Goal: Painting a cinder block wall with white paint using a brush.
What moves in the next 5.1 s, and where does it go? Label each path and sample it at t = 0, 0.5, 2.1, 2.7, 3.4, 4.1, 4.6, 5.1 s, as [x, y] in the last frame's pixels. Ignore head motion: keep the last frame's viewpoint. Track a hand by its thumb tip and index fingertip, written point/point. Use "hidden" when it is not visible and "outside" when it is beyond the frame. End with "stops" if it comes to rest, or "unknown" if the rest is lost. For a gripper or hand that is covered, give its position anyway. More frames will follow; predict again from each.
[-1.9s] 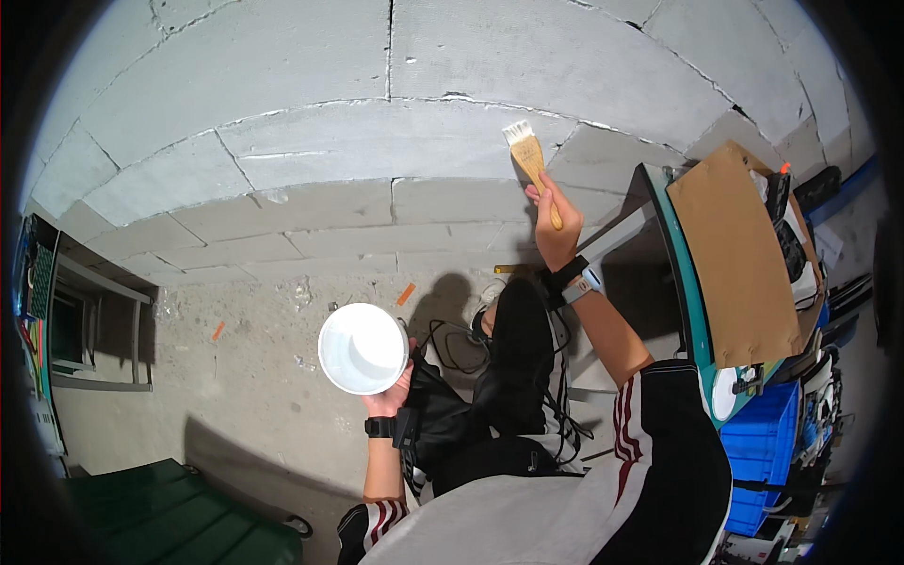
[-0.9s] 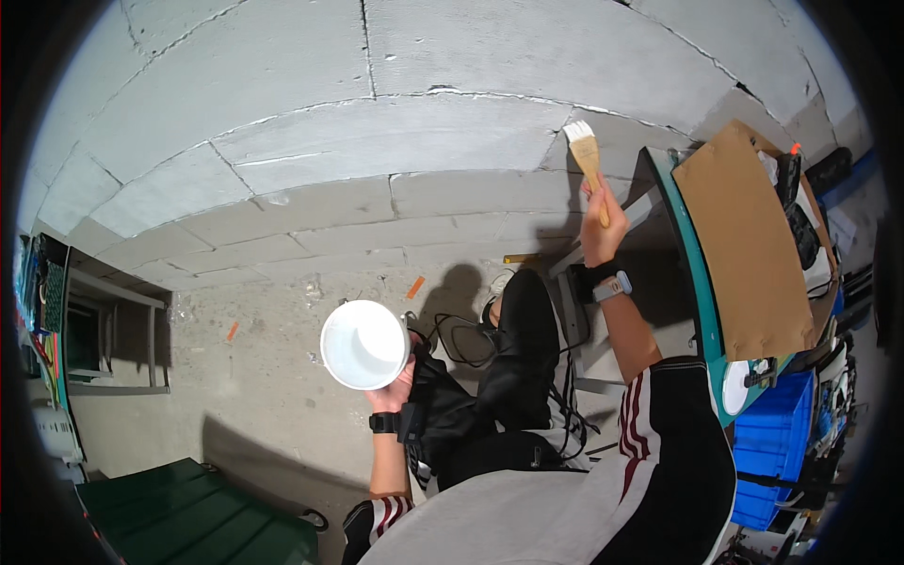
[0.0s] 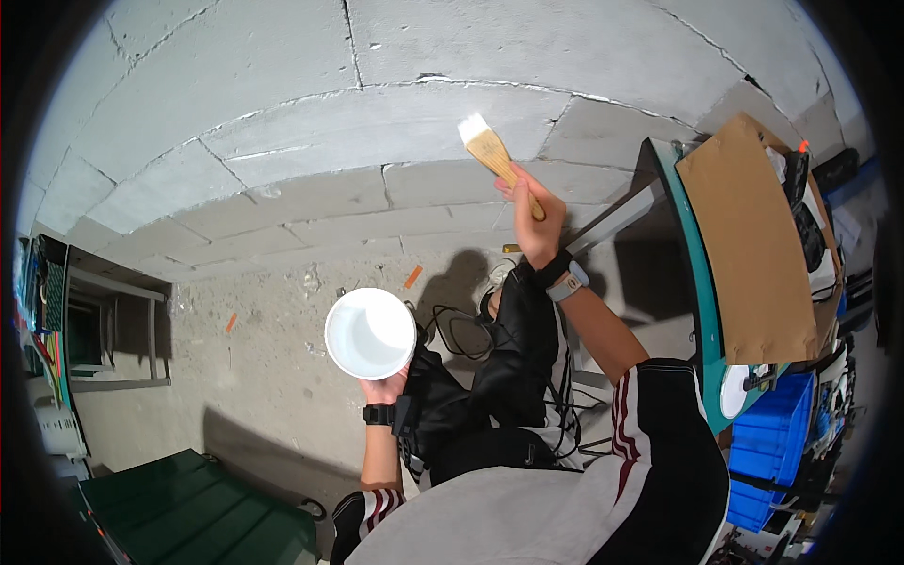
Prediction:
wooden paintbrush: [497, 160] [556, 148] [519, 130] [596, 162] [566, 167] [580, 144] [549, 152] [553, 143]
right hand: [522, 178]/[520, 157] [569, 172]/[565, 155] [536, 172]/[534, 150] [614, 186]/[610, 170] [590, 186]/[581, 174] [600, 172]/[594, 155] [560, 184]/[561, 167] [574, 170]/[568, 155]

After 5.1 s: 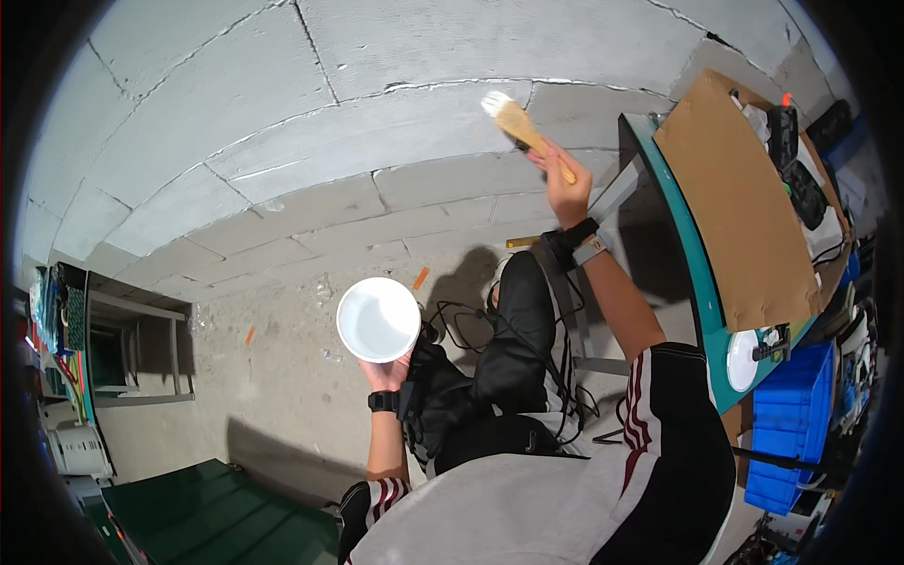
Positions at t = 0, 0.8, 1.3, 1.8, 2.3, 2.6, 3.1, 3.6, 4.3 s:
wooden paintbrush: [524, 131] [552, 229] [449, 256] [380, 301] [370, 314] [378, 319] [372, 311] [408, 266] [310, 186]
white paint tub with blue label: [379, 321] [387, 314] [393, 311] [389, 315] [393, 317] [395, 319] [389, 317] [388, 312] [307, 253]
right hand: [547, 154]/[541, 141] [592, 234]/[571, 227] [499, 260]/[476, 250] [413, 290]/[403, 287] [370, 285]/[378, 297] [366, 295]/[380, 305] [371, 274]/[376, 294] [426, 230]/[414, 248] [349, 162]/[333, 172]

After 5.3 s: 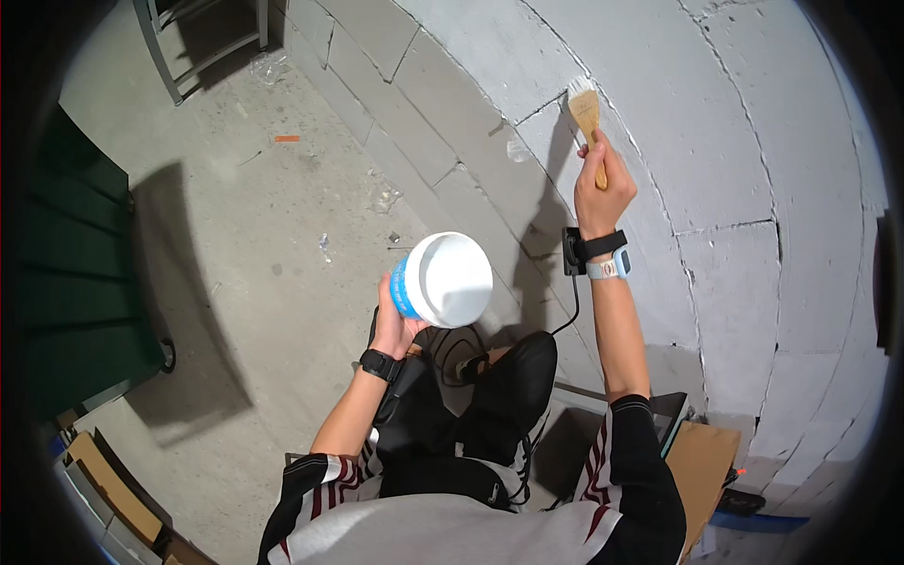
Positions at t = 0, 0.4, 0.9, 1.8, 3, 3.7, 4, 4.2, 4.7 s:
wooden paintbrush: [588, 123] [577, 120] [587, 113] [579, 114] [534, 144] [579, 121] [534, 154] [566, 126] [551, 140]
right hand: [595, 147]/[591, 133] [581, 144]/[577, 133] [584, 140]/[584, 123] [577, 149]/[578, 132] [535, 157]/[536, 155] [594, 141]/[584, 130] [558, 153]/[544, 151] [585, 138]/[571, 130] [568, 145]/[563, 137]

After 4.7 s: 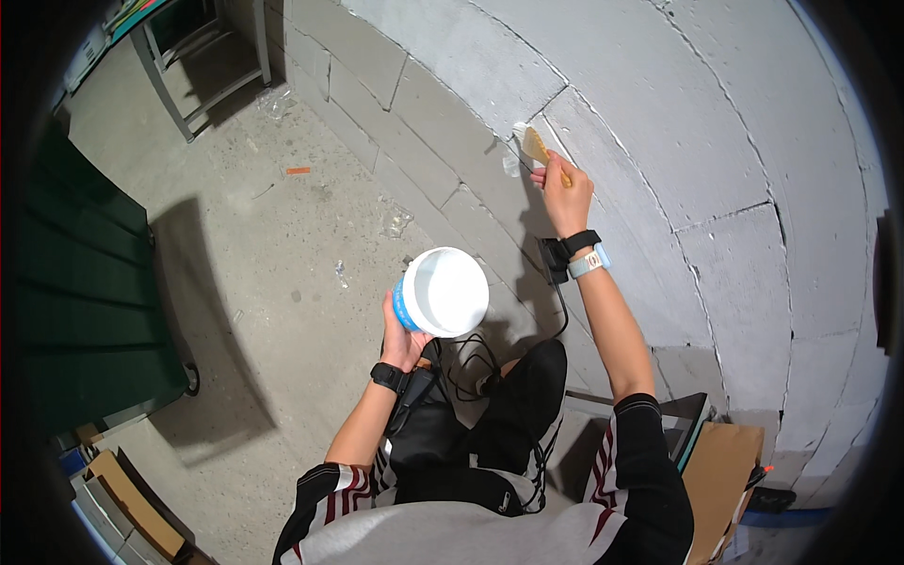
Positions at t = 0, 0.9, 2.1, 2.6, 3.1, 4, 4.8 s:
wooden paintbrush: [540, 151] [603, 114] [581, 117] [599, 112] [553, 138] [613, 190] [603, 356]
white paint tub with blue label: [442, 292] [440, 290] [437, 290] [433, 289] [435, 291] [435, 285] [469, 296]
left hand: [387, 290]/[423, 284] [386, 289]/[422, 283] [384, 290]/[419, 284] [381, 290]/[417, 283] [382, 291]/[416, 283] [389, 285]/[421, 281] [434, 288]/[469, 295]
right hand: [555, 154]/[552, 147] [606, 139]/[600, 123] [594, 145]/[588, 128] [600, 140]/[599, 120] [558, 151]/[549, 146] [627, 227]/[619, 205] [615, 384]/[605, 380]

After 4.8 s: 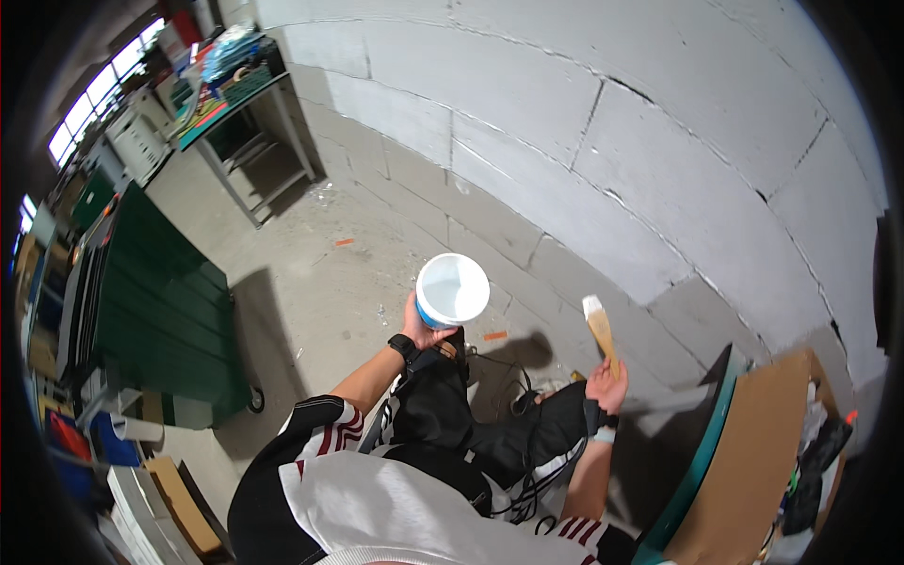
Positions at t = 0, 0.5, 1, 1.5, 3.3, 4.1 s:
wooden paintbrush: [602, 333] [586, 349] [557, 323] [471, 281] [292, 320] [253, 330]
white paint tub with blue label: [451, 291] [442, 309] [386, 298] [343, 296] [346, 312] [287, 355]
black chair: hidden outside outside outside outside [391, 431]
left hand: [418, 285]/[453, 293] [409, 298]/[440, 304] [350, 301]/[386, 299] [311, 303]/[336, 288] [290, 320]/[331, 308] [264, 355]/[277, 346]
right hand: [623, 361]/[611, 358] [610, 366]/[595, 365] [583, 335]/[569, 338] [505, 272]/[491, 280] [405, 304]/[387, 308] [420, 452]/[428, 445]

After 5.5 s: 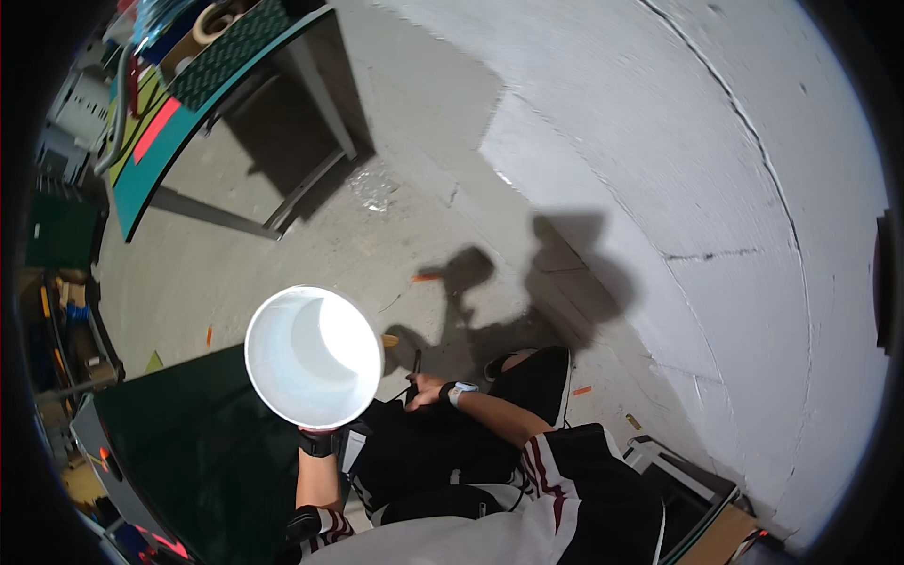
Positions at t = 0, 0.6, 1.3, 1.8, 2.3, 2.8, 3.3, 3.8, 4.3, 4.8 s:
wooden paintbrush: [388, 340] [496, 384] [381, 384] [637, 408] [427, 450] [500, 433] [604, 419] [722, 329] [676, 272] [654, 262]
white paint tub with blue label: [314, 357] [442, 354] [468, 431] [413, 365] [414, 377] [449, 371] [510, 333] [508, 288] [360, 305] [348, 310]
left hand: [302, 371]/[322, 347] [388, 371]/[446, 354] [388, 435]/[455, 414] [331, 368]/[389, 341] [330, 369]/[382, 345] [363, 366]/[417, 343] [445, 340]/[493, 324] [446, 292]/[490, 283] [328, 310]/[367, 300] [323, 317]/[357, 306]
right hand: [408, 408]/[409, 375] [464, 387]/[472, 335] [499, 410]/[494, 381] [694, 485]/[666, 470] [480, 471]/[460, 448] [561, 430]/[532, 425] [669, 431]/[639, 416] [734, 390]/[732, 355] [686, 315]/[689, 298] [654, 302]/[657, 289]

